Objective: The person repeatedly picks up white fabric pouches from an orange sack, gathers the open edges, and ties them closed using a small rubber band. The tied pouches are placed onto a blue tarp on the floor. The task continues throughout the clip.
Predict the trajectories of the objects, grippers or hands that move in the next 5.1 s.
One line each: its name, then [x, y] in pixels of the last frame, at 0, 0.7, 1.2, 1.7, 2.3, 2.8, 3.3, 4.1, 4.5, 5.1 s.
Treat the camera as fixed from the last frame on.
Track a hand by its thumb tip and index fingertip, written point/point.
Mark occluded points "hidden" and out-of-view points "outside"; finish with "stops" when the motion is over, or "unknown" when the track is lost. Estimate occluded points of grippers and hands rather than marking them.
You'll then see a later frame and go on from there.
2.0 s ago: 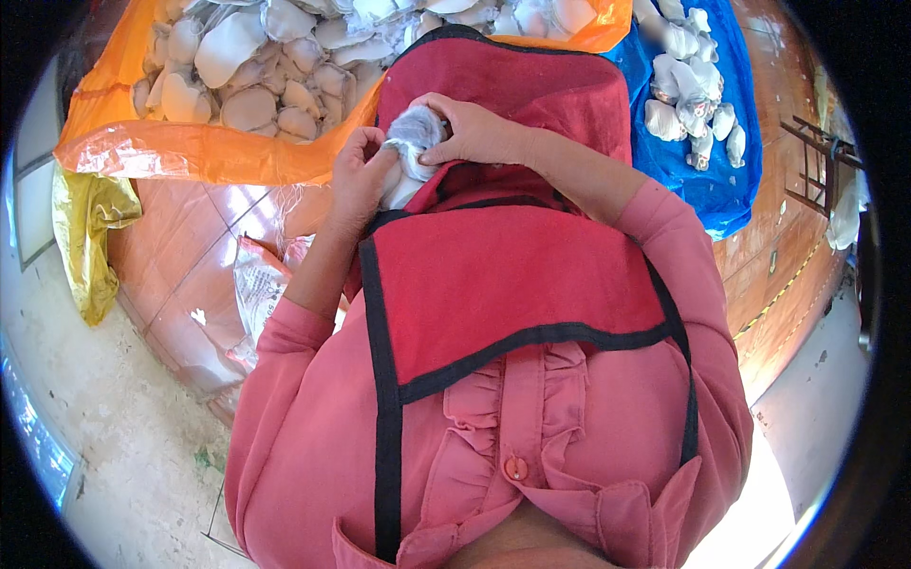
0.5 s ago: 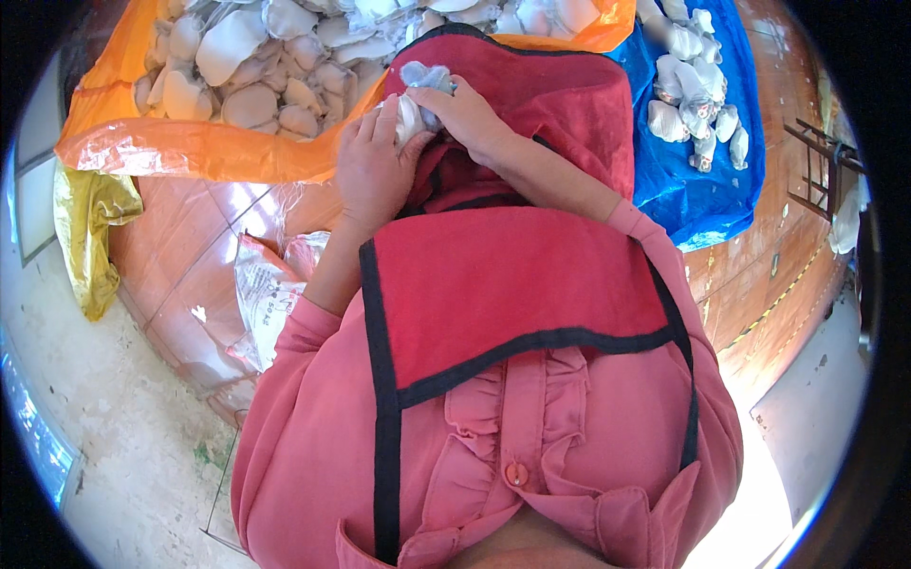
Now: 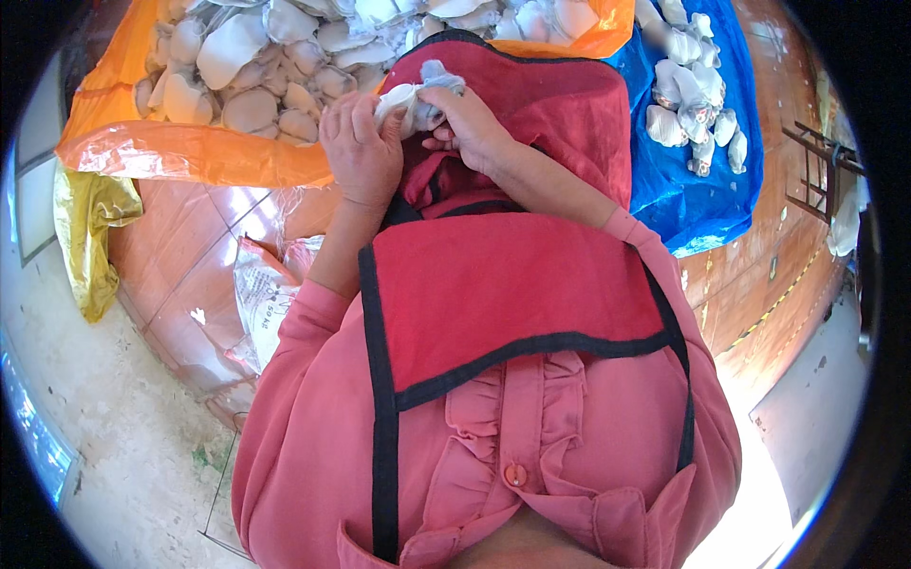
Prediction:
white and grey fabric pouch: [420, 100] [431, 86] [430, 79] [426, 86] [445, 86] [416, 78] [419, 67] [435, 63] [439, 96] [438, 127]
left hand: [396, 110]/[379, 100] [403, 85]/[399, 74] [394, 60]/[389, 70] [385, 59]/[381, 73] [423, 101]/[416, 64] [410, 82]/[383, 74] [415, 73]/[394, 65] [416, 76]/[413, 70] [395, 113]/[391, 106] [419, 123]/[398, 127]
right hand: [421, 90]/[421, 102] [437, 75]/[434, 87] [436, 79]/[433, 79] [440, 85]/[433, 83] [453, 107]/[441, 71] [437, 99]/[448, 71] [432, 92]/[456, 68] [442, 79]/[460, 63] [468, 119]/[474, 105] [458, 132]/[423, 88]

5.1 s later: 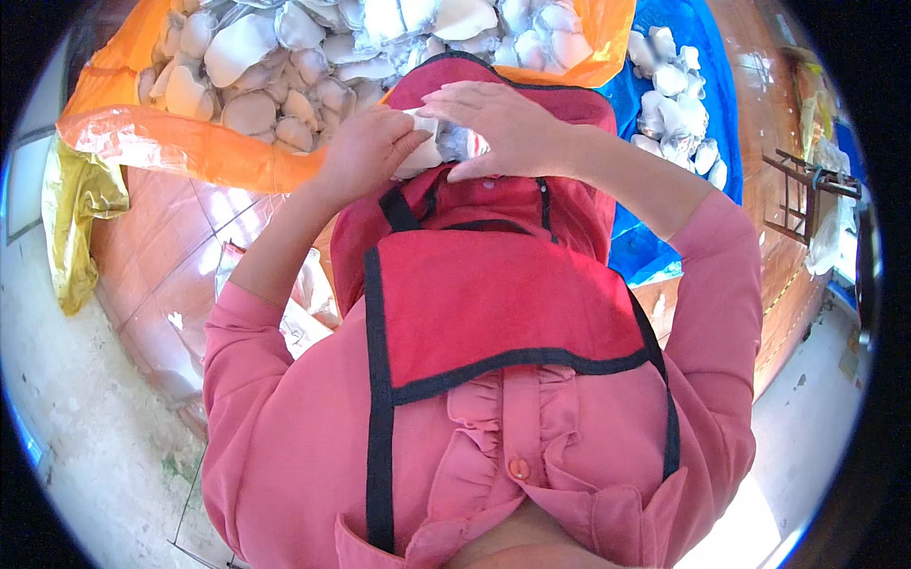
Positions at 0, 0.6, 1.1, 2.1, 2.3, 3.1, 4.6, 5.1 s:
white and grey fabric pouch: [441, 142] [438, 154] [444, 147] [456, 146] [450, 139] [424, 131] [437, 146] [442, 151]
left hand: [424, 137]/[402, 139] [409, 157]/[391, 155] [414, 158]/[421, 137] [423, 165]/[431, 140] [421, 150]/[420, 126] [404, 122]/[395, 111] [402, 160]/[404, 142] [413, 164]/[408, 146]
right hand: [460, 149]/[431, 104] [475, 162]/[439, 133] [474, 150]/[436, 125] [468, 146]/[428, 124] [461, 132]/[424, 112] [435, 124]/[418, 98] [437, 133]/[424, 124] [432, 134]/[428, 133]

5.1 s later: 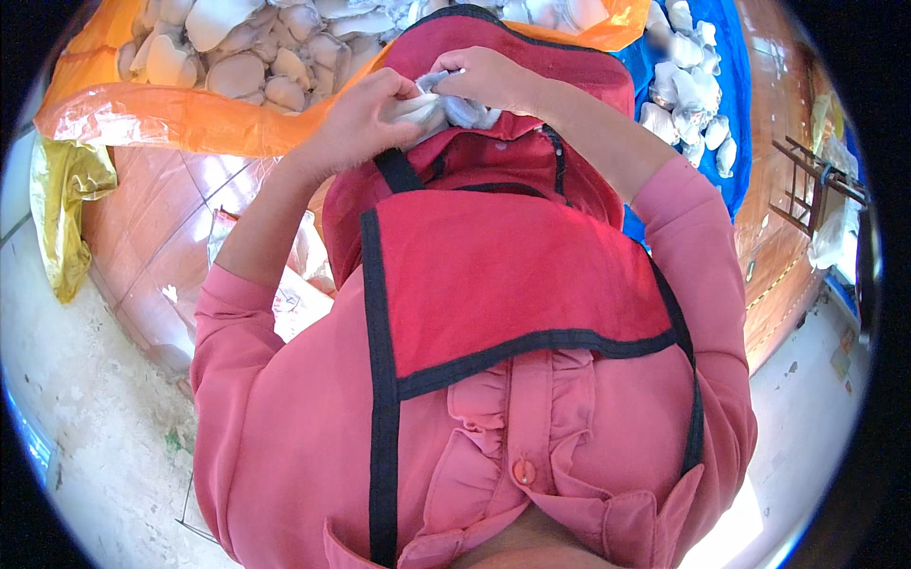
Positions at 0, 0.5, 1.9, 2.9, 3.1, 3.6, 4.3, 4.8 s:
white and grey fabric pouch: [447, 108] [454, 111] [438, 109] [456, 136] [450, 123] [444, 121] [443, 130] [454, 111]
left hand: [415, 123]/[409, 103] [426, 113]/[413, 101] [408, 93]/[408, 62] [438, 156]/[438, 125] [442, 138]/[431, 110] [436, 134]/[422, 97] [423, 128]/[421, 90] [444, 101]/[436, 75]
right hand: [435, 90]/[431, 89] [428, 85]/[432, 99] [462, 118]/[442, 76] [454, 119]/[447, 90] [450, 108]/[443, 82] [459, 114]/[438, 82] [446, 121]/[437, 91] [439, 90]/[440, 75]

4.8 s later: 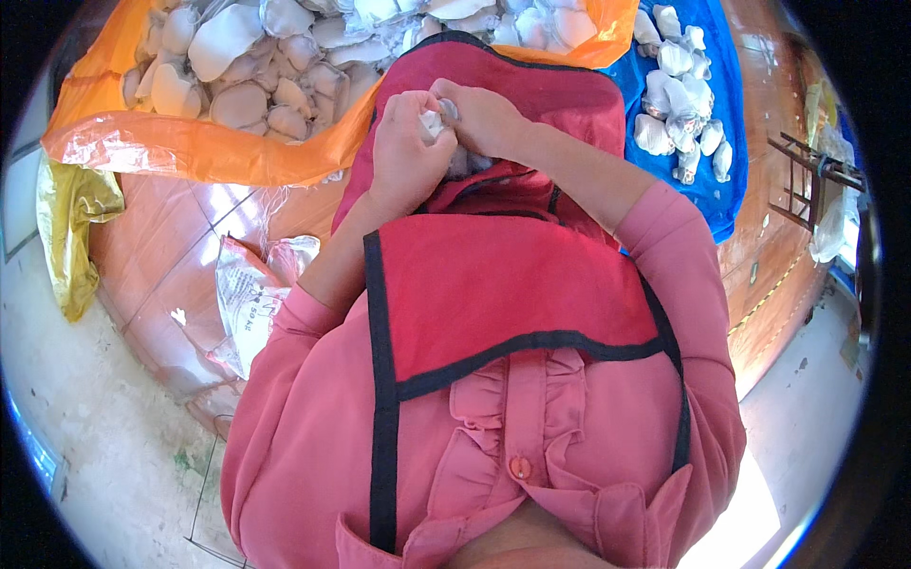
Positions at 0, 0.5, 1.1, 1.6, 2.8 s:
white and grey fabric pouch: [448, 139] [447, 141] [449, 147] [455, 156] [446, 115]
left hand: [438, 130]/[429, 106] [436, 150]/[425, 117] [430, 154]/[421, 118] [436, 129]/[430, 99] [434, 132]/[418, 90]
right hand: [434, 119]/[433, 103] [442, 129]/[431, 102] [438, 143]/[432, 109] [437, 131]/[443, 104] [451, 97]/[447, 74]

